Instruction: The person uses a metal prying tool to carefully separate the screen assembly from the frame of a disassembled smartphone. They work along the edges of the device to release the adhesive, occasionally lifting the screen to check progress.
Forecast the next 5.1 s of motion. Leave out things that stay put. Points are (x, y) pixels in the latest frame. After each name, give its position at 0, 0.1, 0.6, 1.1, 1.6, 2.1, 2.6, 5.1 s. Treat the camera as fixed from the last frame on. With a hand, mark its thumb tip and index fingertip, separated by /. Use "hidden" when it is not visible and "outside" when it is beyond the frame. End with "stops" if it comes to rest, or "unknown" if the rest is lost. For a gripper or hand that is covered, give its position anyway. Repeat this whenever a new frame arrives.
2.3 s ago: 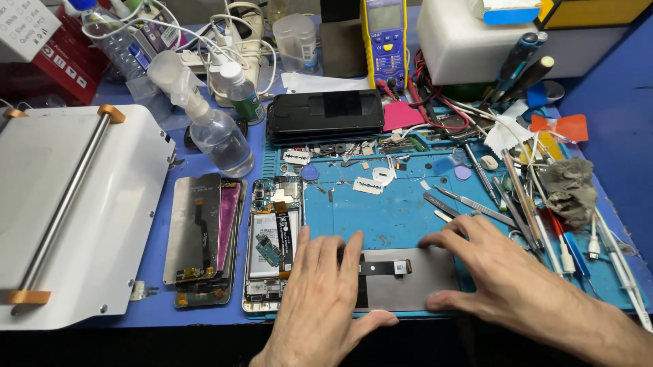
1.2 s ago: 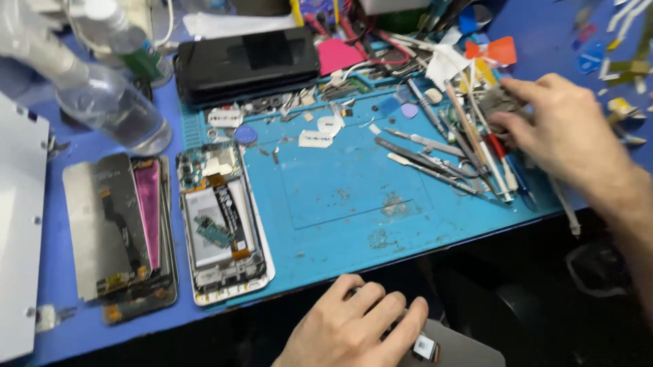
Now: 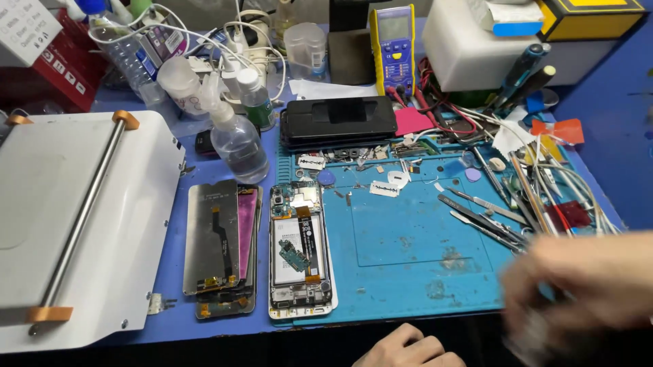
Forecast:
phone screen assembly with flex cable: hidden hidden hidden hidden outside outside outside (418, 284)
crumpled gray cloth: (536, 334) (425, 238) (427, 258) (466, 273) (490, 262) (503, 292) (620, 327) hidden
thin metal prying tool: (492, 236) (492, 236) (492, 236) (492, 236) (492, 236) (492, 236) (492, 236) (449, 233)
left hand: (447, 359)/(458, 361) (464, 363)/(454, 364) outside/(461, 365) (454, 366)/outside outside/(483, 362) outside/(487, 354) (465, 336)/(478, 324) (421, 283)/(424, 270)
right hand: (518, 324)/(509, 326) (433, 255)/(419, 254) (445, 272)/(418, 268) (486, 269)/(464, 272) (518, 270)/(487, 269) (530, 298)/(495, 293) (650, 316)/(632, 301) (502, 226)/(488, 232)

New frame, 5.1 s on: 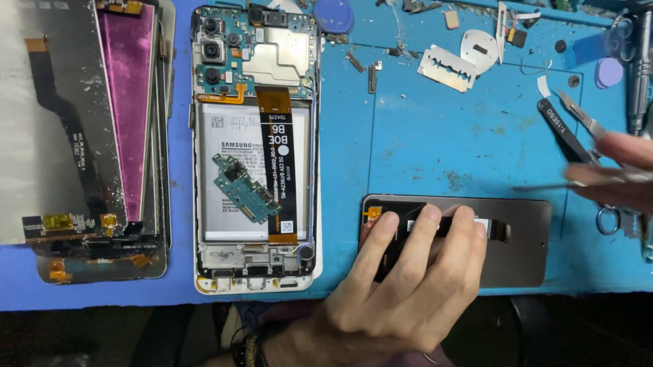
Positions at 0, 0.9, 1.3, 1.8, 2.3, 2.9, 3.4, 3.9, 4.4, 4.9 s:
thin metal prying tool: (612, 181) (550, 225) (534, 214) (478, 190) (482, 184) (471, 187) (435, 189) (412, 185) (449, 211) (586, 196)
left hand: (460, 238)/(479, 222) (470, 237)/(475, 223) (471, 236)/(468, 223) (451, 236)/(458, 233) (449, 236)/(454, 234) (453, 242)/(456, 231) (444, 244)/(453, 226) (448, 250)/(452, 228) (447, 254)/(453, 240) (479, 274)/(491, 258)
right hand: (640, 150)/(563, 138) (524, 223)/(522, 220) (523, 222)/(528, 226) (476, 211)/(475, 212) (470, 205)/(464, 211) (470, 204)/(470, 202) (443, 208)/(473, 192) (430, 210)/(458, 196) (451, 231)/(480, 213) (573, 191)/(558, 176)

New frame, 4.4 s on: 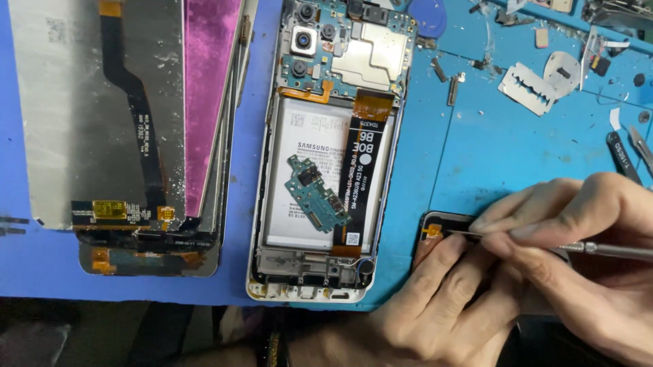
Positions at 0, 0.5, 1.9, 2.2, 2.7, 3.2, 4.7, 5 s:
phone screen assembly with flex cable: (508, 266) (504, 261) (533, 269) (534, 271) (534, 270) (540, 275) (636, 289) outside
thin metal prying tool: (580, 247) (638, 226) (633, 244) (635, 239) (615, 231) (612, 228) outside outside
left hand: (503, 275)/(509, 260) (531, 297)/(556, 285) (514, 263)/(522, 291) (493, 253)/(521, 292) (524, 282)/(521, 300) (525, 289)/(522, 304) outside/(650, 224) outside
right hand: (506, 251)/(544, 237) (612, 217)/(596, 200) (568, 245)/(557, 233) (559, 235)/(575, 215) (535, 236)/(566, 226) (531, 236)/(563, 228) outside outside

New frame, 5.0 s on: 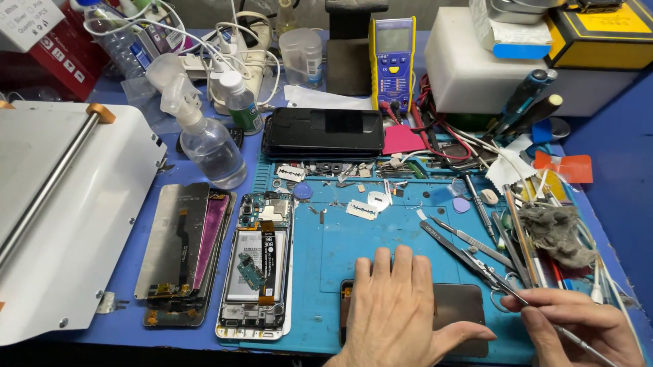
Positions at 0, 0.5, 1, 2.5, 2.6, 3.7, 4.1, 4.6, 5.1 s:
phone screen assembly with flex cable: (413, 318) (427, 328) (401, 343) (405, 359) (405, 359) outside outside outside (404, 365)
thin metal prying tool: (563, 332) (580, 330) (570, 324) (509, 340) (509, 342) (504, 343) (505, 343) stops
left hand: (498, 334)/(423, 284) (474, 330)/(480, 336) (418, 359)/(435, 344) (421, 363)/(433, 334) (424, 361)/(433, 332) (416, 361)/(428, 336) (418, 357)/(427, 332) (414, 356)/(426, 332) (413, 353)/(418, 338)
right hand: (530, 318)/(543, 315) (550, 311)/(574, 308) (541, 305)/(567, 303) (481, 337)/(482, 324) (482, 338)/(484, 325) (477, 341)/(475, 335) (481, 345)/(477, 332) (481, 343)/(476, 334) (480, 335)/(475, 337)

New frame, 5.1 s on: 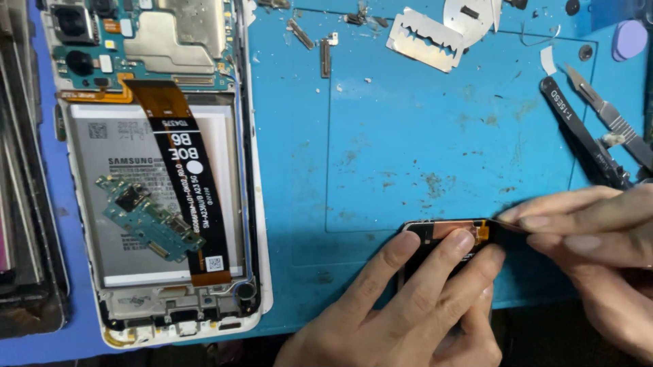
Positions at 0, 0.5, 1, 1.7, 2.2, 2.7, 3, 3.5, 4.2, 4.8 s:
thin metal prying tool: (616, 264) (611, 256) (620, 250) (623, 250) (627, 251) (621, 245) (635, 248) (636, 247) (640, 260) (632, 242)
left hand: (459, 289)/(478, 273) (463, 290)/(472, 279) (475, 291)/(478, 284) (476, 288)/(473, 301) (477, 289)/(477, 301) (477, 288)/(483, 297) (480, 289)/(484, 298) (481, 287)/(487, 298) (474, 290)/(490, 297) (479, 291)/(488, 302)
right hand: (550, 238)/(546, 244) (540, 238)/(551, 237) (549, 236)/(568, 237) (540, 234)/(574, 222) (538, 234)/(584, 218) (530, 226)/(570, 224) (550, 234)/(591, 222) (539, 231)/(596, 219) (550, 241)/(608, 229) (549, 239)/(576, 235)

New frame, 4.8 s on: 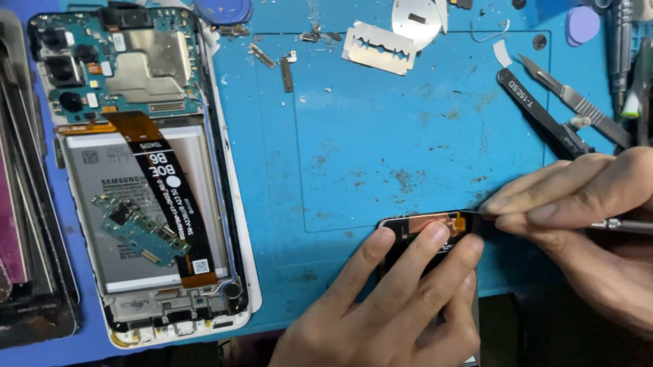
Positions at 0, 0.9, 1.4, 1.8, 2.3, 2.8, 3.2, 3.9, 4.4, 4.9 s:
phone screen assembly with flex cable: (430, 304) (428, 305) (429, 308) (426, 310) (423, 314) (420, 316) (422, 316) stops
thin metal prying tool: (598, 223) (573, 230) (588, 227) (574, 211) (570, 208) (554, 209) (561, 217) (553, 217) (546, 214) (547, 215)
left hand: (453, 279)/(457, 288) (457, 290)/(467, 263) (453, 291)/(467, 254) (444, 288)/(465, 262) (438, 287)/(461, 268) (442, 297)/(456, 268) (442, 295)/(455, 271) (441, 299)/(448, 280) stops
right hand: (522, 225)/(545, 220) (508, 236)/(509, 239) (522, 230)/(541, 228) (547, 212)/(548, 205) (516, 218)/(525, 231) (496, 225)/(509, 225) (507, 225)/(523, 224) (488, 227)/(501, 240) (487, 226)/(497, 229) (483, 229)/(505, 227)

